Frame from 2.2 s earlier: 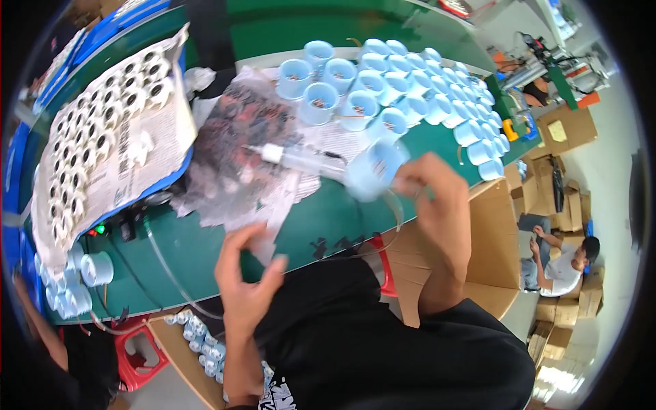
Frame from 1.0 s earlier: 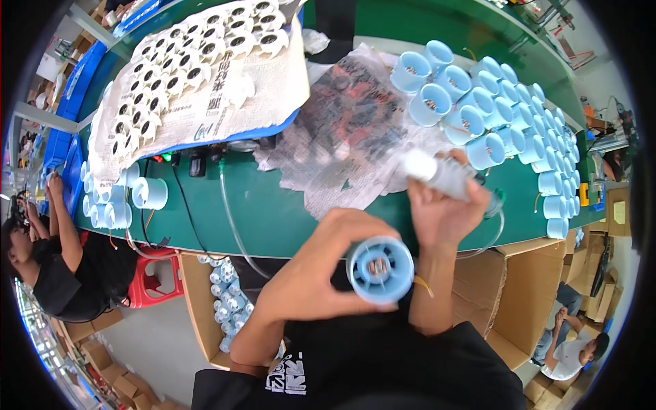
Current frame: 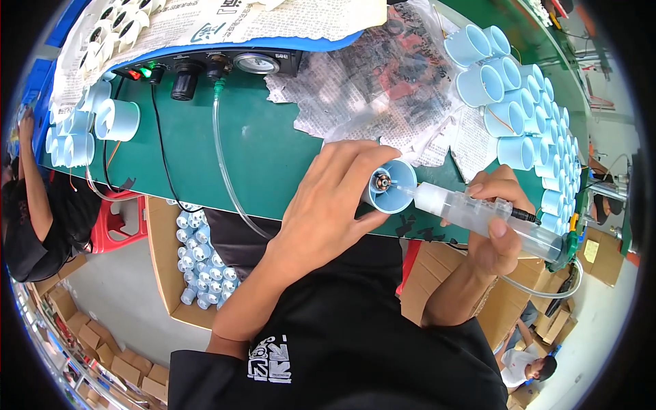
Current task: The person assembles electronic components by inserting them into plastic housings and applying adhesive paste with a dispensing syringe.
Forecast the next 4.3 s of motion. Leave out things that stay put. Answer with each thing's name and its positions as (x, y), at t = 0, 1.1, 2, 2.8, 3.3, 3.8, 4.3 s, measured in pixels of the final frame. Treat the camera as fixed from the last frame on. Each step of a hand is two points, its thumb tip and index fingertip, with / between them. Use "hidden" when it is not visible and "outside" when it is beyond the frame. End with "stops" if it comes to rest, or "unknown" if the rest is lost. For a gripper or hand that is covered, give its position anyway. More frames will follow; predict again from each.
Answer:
clear glue dispensing syringe: (484, 218) (482, 219) (450, 141) hidden hidden hidden (458, 144)
white fan impeller: outside outside outside outside (515, 50) (480, 65) (382, 188)
left hand: (380, 205)/(396, 154) (380, 206)/(393, 155) (389, 213)/(393, 159) (390, 207)/(391, 161) (391, 209)/(390, 162) (390, 212)/(388, 162) (379, 209)/(383, 142)
right hand: (497, 230)/(475, 188) (495, 228)/(471, 187) (477, 161)/(440, 145) (282, 4)/outside (554, 71)/(476, 0) (528, 101)/(450, 20) (388, 217)/(391, 170)

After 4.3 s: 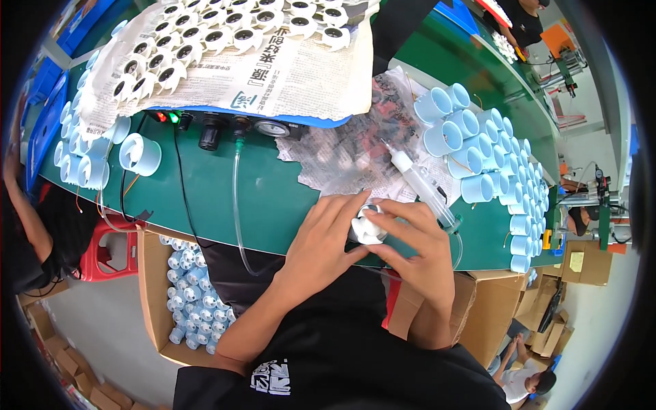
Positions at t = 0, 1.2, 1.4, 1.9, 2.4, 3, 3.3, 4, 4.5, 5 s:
light blue plastic motor housing: (368, 225) (371, 222) (357, 221) (366, 225) (372, 225) (372, 225) (372, 225) (375, 224) (136, 152) hidden
left hand: (365, 245)/(367, 191) (364, 243)/(367, 187) (355, 245)/(358, 188) (346, 239)/(365, 191) (366, 245)/(372, 192) (368, 246)/(368, 190) (373, 244)/(378, 197) (372, 243)/(370, 208) (167, 167)/(129, 144) (56, 117)/(47, 120)
right hand: (373, 249)/(374, 212) (377, 252)/(372, 234) (367, 246)/(363, 225) (368, 261)/(376, 257) (381, 258)/(385, 252) (381, 260)/(379, 231) (399, 240)/(393, 222) (415, 190)/(419, 216) (414, 220)/(403, 244) (386, 228)/(387, 243)

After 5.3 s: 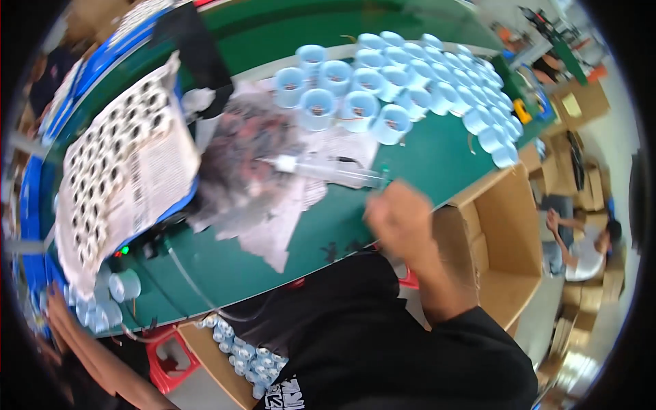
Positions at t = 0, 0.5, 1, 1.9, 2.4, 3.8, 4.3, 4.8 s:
light blue plastic motor housing: (442, 97) (460, 106) (302, 196) (373, 277) (305, 223) (304, 226) stops
clear glue dispensing syringe: (328, 171) (328, 171) (328, 171) (389, 177) (383, 216) (375, 213) (375, 216) (386, 169)
left hand: (54, 280)/(48, 284) (269, 243)/(268, 234) (324, 212)/(289, 171) (385, 289)/(381, 236) (321, 238)/(300, 201) (323, 240)/(303, 204) (322, 241)/(302, 205) (329, 240)/(308, 206)
right hand: (374, 197)/(387, 213) (459, 111)/(466, 109) (354, 218)/(349, 194) (412, 176)/(381, 151) (392, 214)/(367, 189) (375, 211)/(362, 192) (377, 213)/(363, 194) (410, 163)/(392, 166)

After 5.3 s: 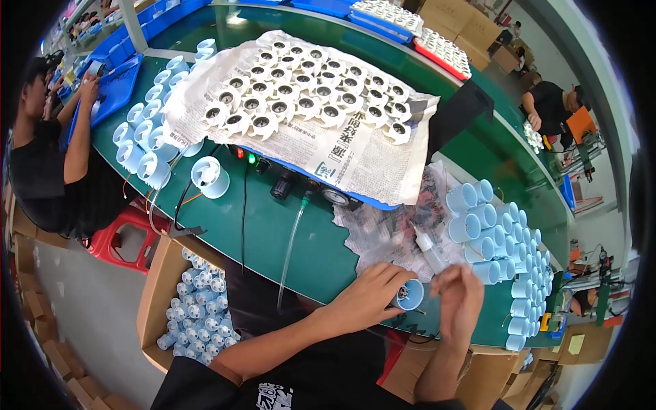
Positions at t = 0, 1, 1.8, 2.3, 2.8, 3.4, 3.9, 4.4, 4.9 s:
light blue plastic motor housing: (408, 294) (404, 297) (398, 285) (397, 288) (397, 283) (218, 162) hidden hidden hidden
light blue plastic motor housing: (521, 284) (521, 284) (521, 284) (521, 284) hidden hidden hidden (518, 285) (501, 272)
white fan impeller: (398, 132) (387, 219) (397, 285) (397, 287) (392, 284) hidden hidden hidden hidden
left hand: (400, 311)/(414, 279) (397, 306)/(404, 272) (390, 300)/(405, 267) (385, 302)/(405, 268) (392, 298)/(400, 259) (255, 181)/(189, 133) (100, 104)/(105, 95) (129, 110)/(133, 93) (347, 278)/(357, 232)
right hand: (464, 264)/(441, 270) (407, 242)/(403, 241) (422, 283)/(425, 278) (420, 289)/(416, 281) (450, 282)/(441, 307) (447, 293)/(432, 312) (424, 301)/(424, 319) (511, 290)/(517, 291) (486, 295)/(490, 290)

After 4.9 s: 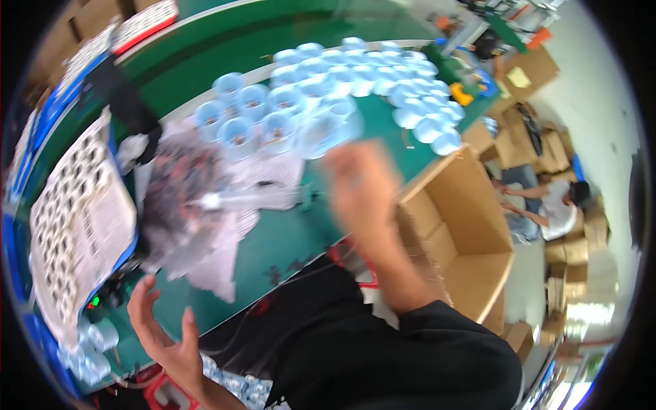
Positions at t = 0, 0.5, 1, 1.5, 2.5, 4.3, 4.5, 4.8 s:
light blue plastic motor housing: (326, 130) (234, 185) (257, 214) (238, 266) (245, 250) stops
clear glue dispensing syringe: (254, 198) (254, 198) (292, 206) (305, 180) (361, 137) (294, 226) stops
left hand: (184, 311)/(143, 285) (246, 200)/(226, 176) (281, 242)/(251, 193) (269, 276)/(236, 239) (262, 261)/(232, 229) stops
right hand: (336, 166)/(333, 159) (279, 220)/(265, 202) (278, 223)/(272, 200) (340, 168)/(306, 148) (394, 138)/(358, 118) (296, 222)/(282, 206) unknown

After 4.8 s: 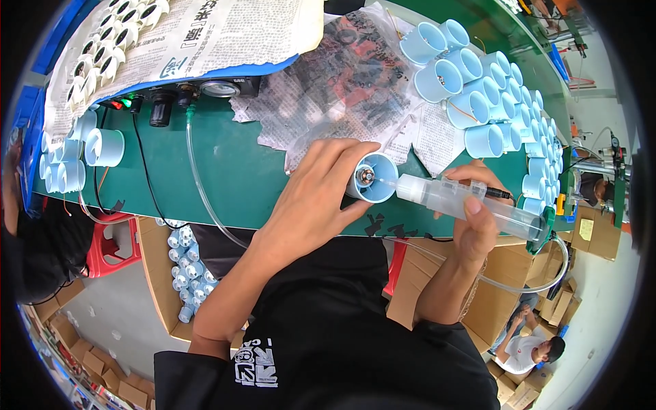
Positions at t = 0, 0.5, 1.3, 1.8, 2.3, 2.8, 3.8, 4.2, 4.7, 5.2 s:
light blue plastic motor housing: (374, 177) (381, 175) (381, 176) (370, 175) (366, 180) (368, 180) (366, 174) (345, 181) (45, 115) hidden
clear glue dispensing syringe: (469, 205) (446, 136) (413, 132) stops
white fan impeller: hidden hidden (169, 24) (397, 172) (365, 178) (367, 179) (361, 176) (350, 184) hidden hidden
left hand: (366, 202)/(375, 148) (378, 199)/(379, 147) (379, 200)/(380, 151) (365, 198)/(372, 147) (361, 203)/(371, 151) (362, 202)/(371, 149) (364, 196)/(368, 141) (364, 230)/(358, 183) (52, 112)/(38, 111) (34, 112)/(33, 102)
right hand: (473, 203)/(450, 171) (474, 151)/(447, 144) (189, 22)/(178, 23) (421, 164)/(419, 167) (410, 167)/(416, 160) (429, 152)/(426, 192) (419, 161)/(419, 194) (434, 182)/(418, 205) (414, 183)/(416, 206) (528, 207)/(532, 206)

